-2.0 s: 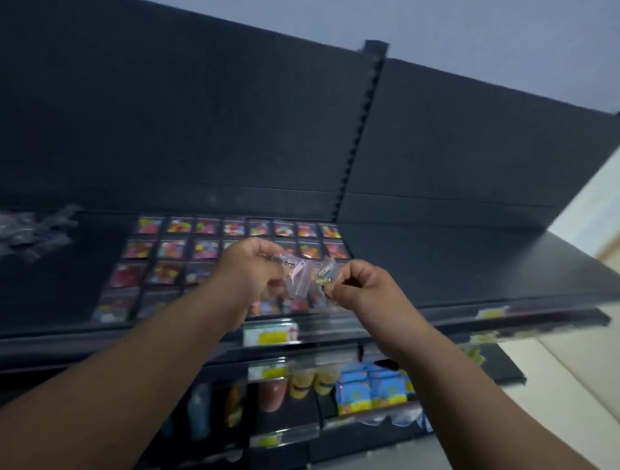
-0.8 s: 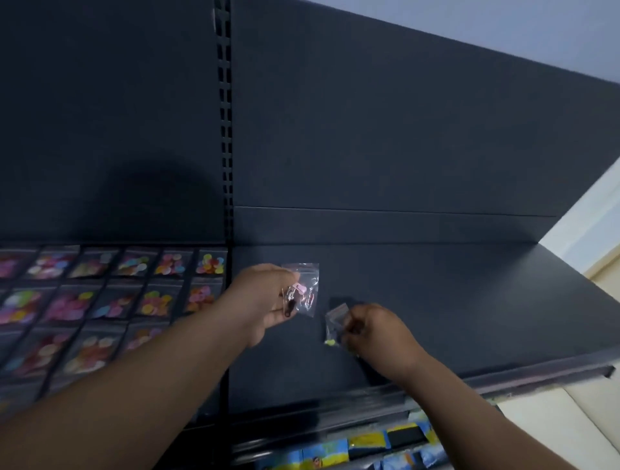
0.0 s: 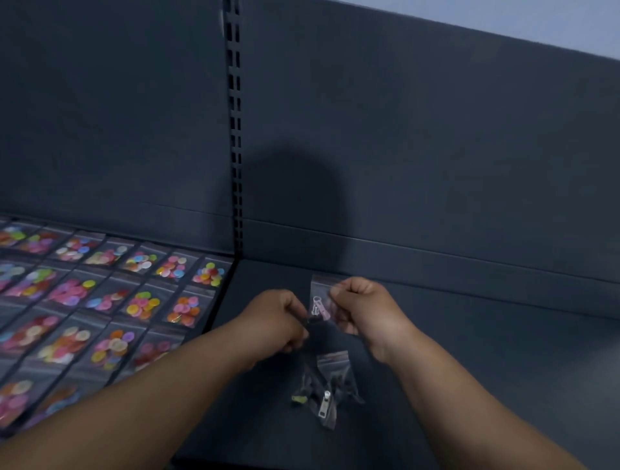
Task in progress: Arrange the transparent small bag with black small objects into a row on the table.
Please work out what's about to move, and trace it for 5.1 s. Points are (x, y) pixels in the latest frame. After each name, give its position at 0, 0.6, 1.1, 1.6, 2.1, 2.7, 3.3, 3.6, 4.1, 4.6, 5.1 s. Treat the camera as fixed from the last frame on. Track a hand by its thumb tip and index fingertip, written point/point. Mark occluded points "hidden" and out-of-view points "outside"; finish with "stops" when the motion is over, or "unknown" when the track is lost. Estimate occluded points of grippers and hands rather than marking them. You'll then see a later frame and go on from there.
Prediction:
small clear bag with pink zipper pull: (324, 300) (308, 283) (308, 283) (315, 284) (322, 283) stops
small clear bag with black zipper sliders: (339, 374) (339, 374) (350, 328) (356, 301) (358, 286) (358, 286) (359, 291) stops
small clear bag with yellow zipper pull: (316, 398) (316, 398) (316, 398) (316, 398) (316, 398) (316, 398) (331, 387) (371, 344) (373, 337) (392, 306) (393, 297)
left hand: (303, 334)/(305, 320) (320, 318)/(320, 281) (321, 320)/(320, 283) (332, 326)/(329, 287) (340, 323)/(336, 284) (340, 319)/(343, 283) (326, 361)/(324, 364) (344, 342)/(346, 346) (341, 331)/(342, 331) (370, 329)/(373, 294) (378, 331)/(375, 295)
right hand: (330, 290)/(331, 293) (328, 334)/(332, 317) (360, 303)/(366, 293) (344, 329)/(352, 293) (343, 316)/(354, 279) (344, 322)/(341, 287) (374, 348)/(367, 318) (388, 353)/(380, 319) (383, 402)/(365, 332) (381, 328)/(392, 291) (385, 326)/(393, 290)

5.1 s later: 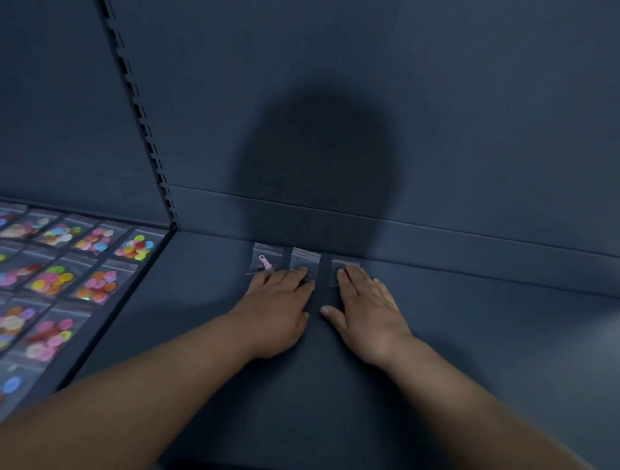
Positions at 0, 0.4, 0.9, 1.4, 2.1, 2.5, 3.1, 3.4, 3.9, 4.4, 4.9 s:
small clear bag with yellow zipper pull: (344, 271) (332, 264) (346, 273) stops
small clear bag with black pieces: hidden hidden hidden hidden hidden hidden outside outside outside outside (169, 449)
small clear bag with pale zipper pull: hidden hidden hidden hidden hidden hidden outside outside outside outside (149, 419)
left hand: (312, 307)/(317, 269) (302, 305)/(304, 257) outside unknown
right hand: (323, 303)/(341, 264) (310, 298)/(327, 255) outside/(12, 273) unknown

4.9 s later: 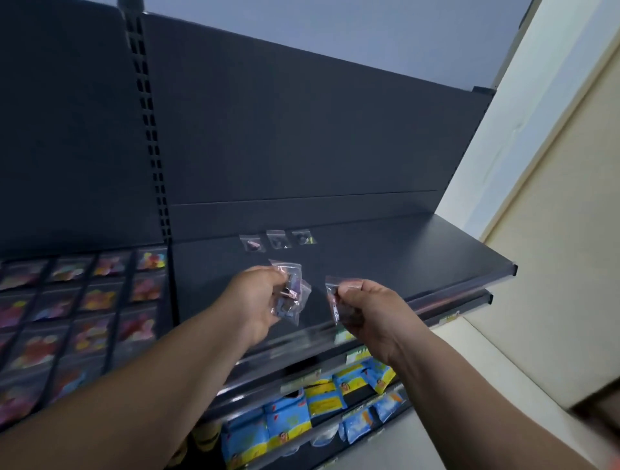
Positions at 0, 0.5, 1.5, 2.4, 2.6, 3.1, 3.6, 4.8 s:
small clear bag with dark zipper sliders: (339, 298) (347, 250) (331, 234) stops
small clear bag with black pieces: (294, 303) (311, 281) hidden (328, 273) (328, 273) (319, 264) (305, 266) (264, 257)
small clear bag with pale zipper pull: (287, 283) (309, 263) hidden (338, 261) (338, 261) (336, 262) (327, 254) (296, 251)
left hand: (285, 278)/(289, 274) (317, 258)/(318, 256) (351, 246)/(341, 227) (339, 245)/(315, 231) (341, 241)/(317, 227) (321, 262)/(312, 258) (307, 268)/(305, 251) (301, 276)/(279, 253)
right hand: (337, 294)/(334, 290) (348, 246)/(347, 242) (345, 240)/(332, 227) (332, 243)/(320, 228) (333, 239)/(322, 225) (328, 256)/(324, 248) (331, 258)/(322, 262) (309, 266)/(285, 249)

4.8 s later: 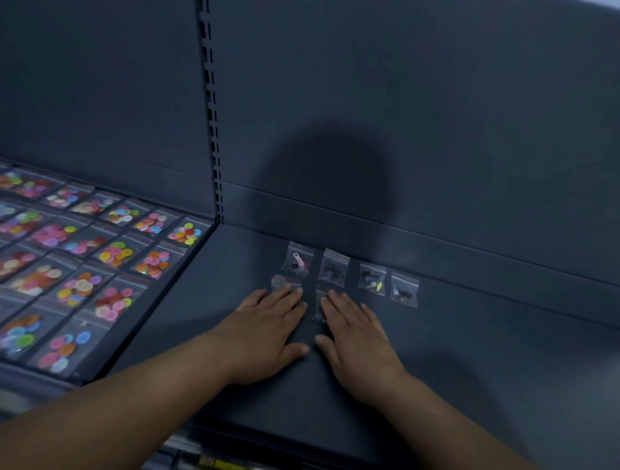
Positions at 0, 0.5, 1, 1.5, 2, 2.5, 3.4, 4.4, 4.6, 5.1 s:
left hand: (312, 341)/(310, 291) (304, 335)/(313, 293) (278, 302)/(275, 255) (90, 338)/(63, 299) outside outside outside outside outside outside
right hand: (323, 337)/(322, 289) (319, 332)/(320, 288) (296, 305)/(301, 265) (140, 318)/(133, 262) outside outside outside outside outside outside

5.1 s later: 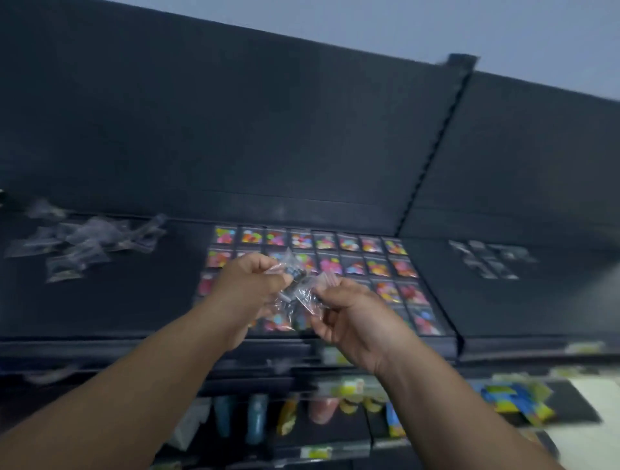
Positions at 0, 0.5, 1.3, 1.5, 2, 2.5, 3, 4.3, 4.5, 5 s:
small clear bag with coral zipper pull: (318, 291) (558, 380) (581, 307) (564, 296) (546, 286) (538, 272) (528, 268) stops
small clear bag with black and silver sliders: (288, 305) (512, 365) (531, 311) (527, 312) (540, 304) (543, 305) (543, 305) (588, 311) (586, 313) (588, 293)
small clear bag with black sliders: (292, 272) (524, 331) (544, 293) (534, 295) (545, 295) (535, 295) (535, 295) (577, 290) (571, 287) (582, 271)
left hand: (292, 277)/(287, 271) (527, 339)/(525, 332) (540, 293)/(547, 288) (537, 294)/(541, 289) (548, 283)/(537, 272) (559, 288)/(520, 268) (566, 287)/(524, 265) (593, 295)/(594, 295) (596, 305)/(597, 309) (615, 299)/(597, 289)
right hand: (312, 287)/(316, 283) (555, 357)/(570, 366) (584, 299)/(586, 298) (567, 288)/(570, 285) (564, 283)/(548, 271) (567, 285)/(528, 266) (548, 282)/(524, 262) (606, 289)/(603, 290) (607, 302)/(579, 291) (615, 293)/(579, 272)

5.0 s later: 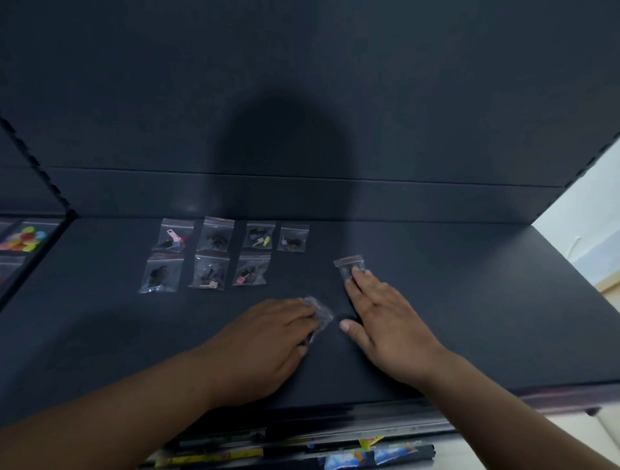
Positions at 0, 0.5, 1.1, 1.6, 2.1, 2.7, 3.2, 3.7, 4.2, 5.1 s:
small clear bag with black and silver sliders: (316, 316) (331, 287) (330, 240) (325, 230) (326, 231) (326, 231) (326, 231) hidden hidden hidden
small clear bag with black sliders: (351, 268) (360, 257) (359, 239) (358, 230) (360, 234) (360, 234) (360, 234) hidden hidden hidden
left hand: (312, 340)/(332, 308) (331, 316)/(336, 269) (349, 269)/(341, 234) (348, 257)/(341, 224) (319, 258)/(307, 226) (296, 256)/(281, 213) outside unknown
right hand: (346, 320)/(347, 270) (354, 293)/(359, 255) (352, 267)/(356, 233) (349, 258)/(353, 226) (328, 259)/(321, 228) (294, 252)/(294, 224) (20, 312)/(67, 256) unknown

